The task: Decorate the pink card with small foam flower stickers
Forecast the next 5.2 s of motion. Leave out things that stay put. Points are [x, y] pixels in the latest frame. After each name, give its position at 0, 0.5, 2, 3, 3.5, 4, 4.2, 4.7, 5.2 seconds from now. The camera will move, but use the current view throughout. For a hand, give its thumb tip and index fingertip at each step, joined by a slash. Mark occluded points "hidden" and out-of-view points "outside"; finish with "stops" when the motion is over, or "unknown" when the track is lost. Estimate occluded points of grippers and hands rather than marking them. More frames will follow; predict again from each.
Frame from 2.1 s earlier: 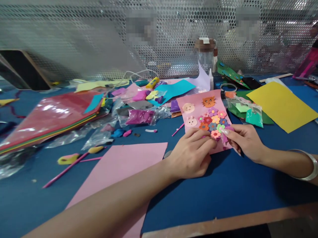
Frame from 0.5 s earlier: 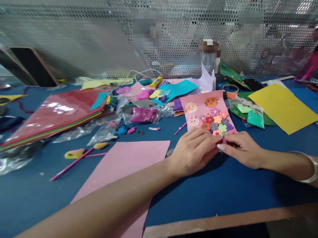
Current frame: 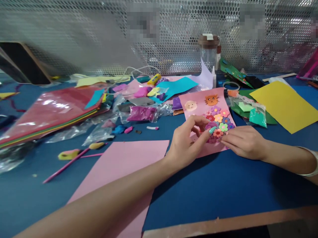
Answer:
magenta clay lump: hidden hidden [222, 140] [227, 140] [229, 135] [229, 147] [232, 141] [228, 149] [232, 136]
left hand: [210, 130]/[209, 124] [211, 132]/[211, 125] [218, 143]/[218, 138] [216, 143]/[215, 147] [220, 147]/[220, 147] [219, 146]/[222, 144] [217, 143]/[221, 142] [223, 150]/[218, 151] [222, 150]/[221, 150]
right hand: [224, 141]/[224, 143] [225, 144]/[223, 146] [223, 143]/[227, 144] [224, 145]/[221, 140] [227, 140]/[222, 134] [226, 149]/[224, 146] [229, 144]/[226, 141] [226, 152]/[222, 148] [227, 139]/[224, 137]

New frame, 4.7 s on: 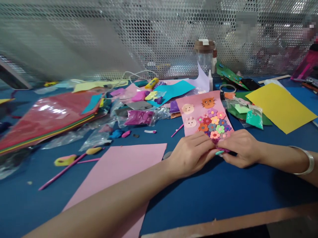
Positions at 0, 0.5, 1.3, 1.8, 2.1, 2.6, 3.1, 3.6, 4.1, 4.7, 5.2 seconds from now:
magenta clay lump: [225, 151] [228, 138] [225, 146] [225, 144] [226, 145] [228, 146] [228, 140] [234, 142] [233, 141] [232, 141] [230, 142]
left hand: [219, 151]/[215, 153] [218, 151]/[217, 151] [219, 153]/[215, 154] [218, 153]/[217, 153] [218, 152]/[218, 150] [218, 153]/[219, 150] [213, 148]/[220, 145] [215, 148]/[216, 147] [215, 147]/[219, 148] [209, 153]/[214, 152] [208, 150]/[216, 147]
right hand: [222, 153]/[219, 150] [223, 140]/[221, 138] [222, 149]/[219, 146] [223, 147]/[217, 142] [223, 145]/[214, 141] [224, 145]/[217, 142] [226, 144]/[220, 140] [225, 138]/[232, 145] [224, 137]/[229, 145] [224, 139]/[230, 146] [221, 139]/[228, 146]

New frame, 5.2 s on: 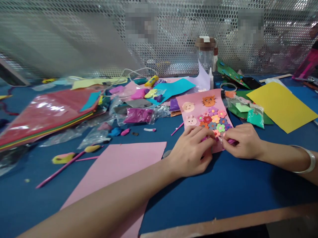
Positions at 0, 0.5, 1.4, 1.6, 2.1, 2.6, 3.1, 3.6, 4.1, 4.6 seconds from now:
magenta clay lump: [231, 141] [229, 146] hidden hidden [225, 148] [223, 149] [235, 144] hidden hidden hidden
left hand: [208, 148]/[216, 146] [208, 147]/[216, 144] [209, 147]/[215, 145] [209, 147]/[215, 144] [219, 152]/[216, 146] [218, 151]/[216, 152] [216, 150]/[219, 149] [218, 152]/[216, 150] [214, 148]/[220, 145] [215, 150]/[221, 147]
right hand: [222, 138]/[229, 144] [222, 142]/[227, 147] [222, 145]/[228, 148] [222, 145]/[227, 148] [219, 164]/[222, 147] [218, 153]/[219, 149] [226, 146]/[227, 148] [223, 158]/[225, 158] [222, 156]/[223, 156] [221, 158]/[223, 157]

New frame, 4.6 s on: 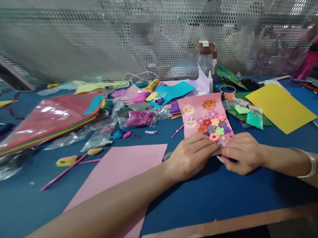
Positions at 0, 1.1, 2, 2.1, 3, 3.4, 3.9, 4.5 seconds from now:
magenta clay lump: hidden hidden [232, 147] [235, 131] [236, 129] [236, 132] stops
left hand: [215, 151]/[220, 149] [215, 154]/[219, 153] [213, 147]/[218, 149] [215, 148]/[218, 149] [211, 145]/[216, 142] [216, 149]/[217, 149] [216, 151]/[221, 149] [212, 150]/[219, 150]
right hand: [221, 159]/[223, 158] [221, 160]/[226, 160] [224, 144]/[225, 147] [227, 132]/[228, 137] [226, 130]/[229, 136] [225, 133]/[229, 139] stops

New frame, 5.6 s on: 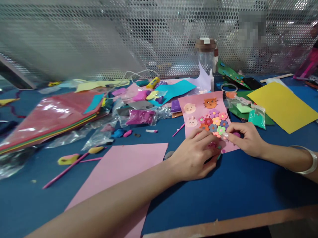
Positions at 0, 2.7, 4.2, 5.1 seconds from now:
black smartphone: [252, 83] [264, 62] [257, 82] [257, 82]
left hand: [219, 154]/[220, 153] [224, 162]/[220, 160] [226, 157]/[219, 156] [227, 158]/[225, 154]
right hand: [226, 135]/[230, 141] [268, 68]/[267, 67] unknown

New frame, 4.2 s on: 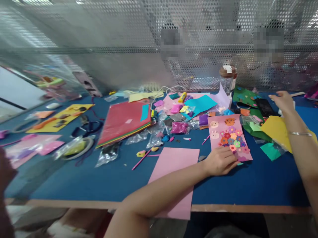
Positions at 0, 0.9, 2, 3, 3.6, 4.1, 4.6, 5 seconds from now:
magenta clay lump: hidden hidden hidden [243, 161] [250, 163] [251, 161] [251, 161] hidden

